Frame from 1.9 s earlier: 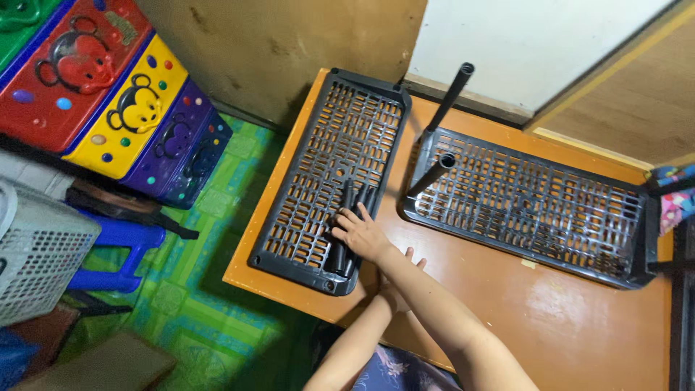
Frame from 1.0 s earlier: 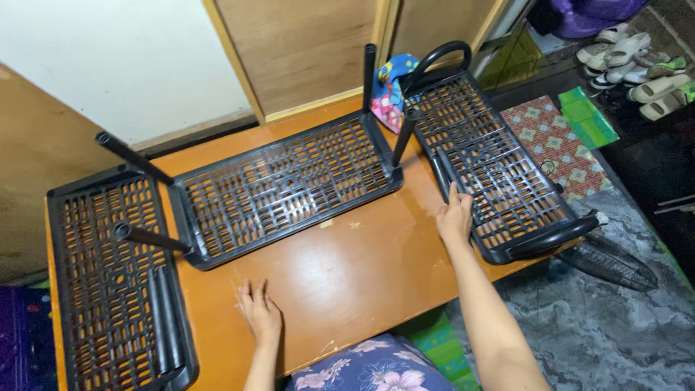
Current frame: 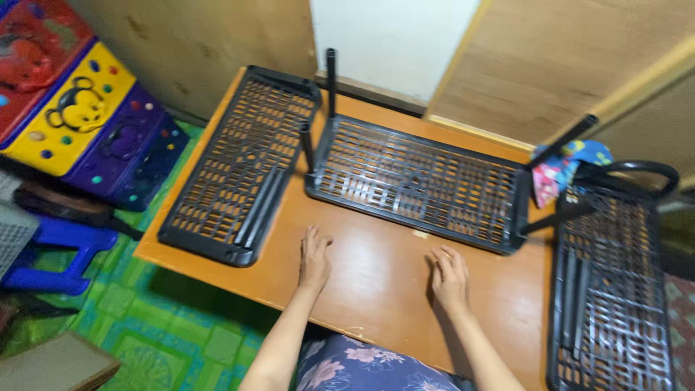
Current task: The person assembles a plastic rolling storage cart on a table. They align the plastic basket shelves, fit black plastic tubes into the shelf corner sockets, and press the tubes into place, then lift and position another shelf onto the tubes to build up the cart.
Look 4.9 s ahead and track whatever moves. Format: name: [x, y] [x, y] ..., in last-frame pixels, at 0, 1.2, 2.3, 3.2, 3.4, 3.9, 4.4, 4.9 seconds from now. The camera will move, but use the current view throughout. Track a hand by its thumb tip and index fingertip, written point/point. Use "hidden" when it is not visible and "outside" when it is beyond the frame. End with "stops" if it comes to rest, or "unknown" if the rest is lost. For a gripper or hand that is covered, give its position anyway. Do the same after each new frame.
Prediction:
black plastic tube: [254, 206] [255, 210] [584, 308] [590, 307] stops
black plastic tube: [266, 209] [266, 209] [266, 209] [266, 209] [266, 209] [259, 204] [258, 209] [422, 280]
left hand: [321, 248]/[330, 237] [330, 265]/[321, 233] [376, 282]/[384, 282] [329, 247]/[337, 241] [317, 257]/[325, 243] [320, 254]/[323, 241] [323, 260]/[326, 247] [304, 270]/[311, 259]
right hand: [438, 264]/[435, 251] [250, 208]/[246, 206] [567, 324]/[602, 313] [436, 256]/[438, 244] [364, 242]/[359, 225] [260, 225]/[245, 211] [256, 223]/[248, 218] [424, 264]/[445, 251]

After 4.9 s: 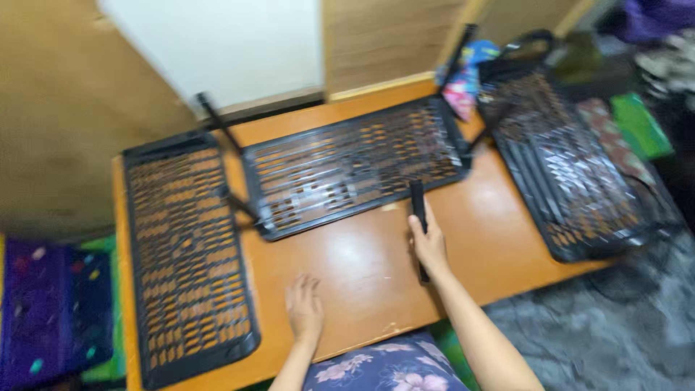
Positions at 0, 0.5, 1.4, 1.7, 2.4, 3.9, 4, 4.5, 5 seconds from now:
black plastic basket shelf: [187, 252] [187, 252] [187, 252] [187, 252] [186, 231] [198, 227] [193, 221] [181, 210] [239, 162]
black plastic tube: [420, 231] [557, 180] [568, 162] stops
left hand: [315, 293]/[315, 279] [409, 251]/[416, 240] [391, 236]/[392, 224] [340, 239]/[332, 232] [215, 304]/[191, 302] [228, 321]/[215, 323] [227, 325]/[212, 325] [219, 339]/[214, 325] [164, 315]/[174, 298]
right hand: [413, 218]/[422, 195] [550, 187]/[566, 166] [520, 167]/[529, 148] [454, 192]/[449, 180] [281, 250]/[273, 242] [231, 220]/[237, 220] [227, 217]/[230, 219] [198, 212]/[201, 215] [279, 191]/[267, 176]

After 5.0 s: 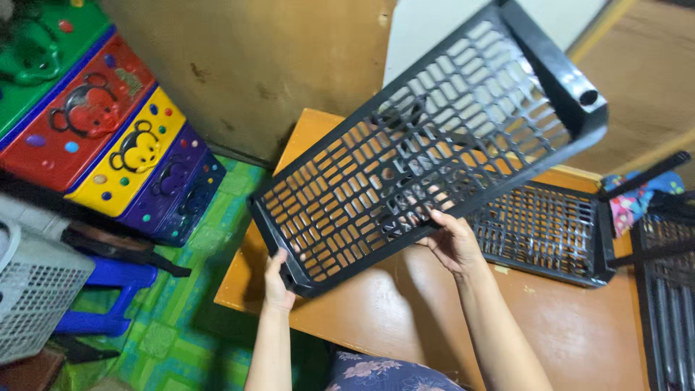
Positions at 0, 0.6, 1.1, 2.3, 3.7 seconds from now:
black plastic basket shelf: [396, 171] [540, 184] [581, 177] [565, 175] [552, 174]
left hand: [278, 250]/[288, 242] [411, 259]/[408, 230] [479, 218]/[463, 189] [477, 210]/[461, 185] [468, 203]/[459, 183]
right hand: [435, 212]/[427, 195] [561, 250]/[566, 225] [608, 233]/[603, 213] [590, 222]/[576, 205] [623, 261]/[608, 258]

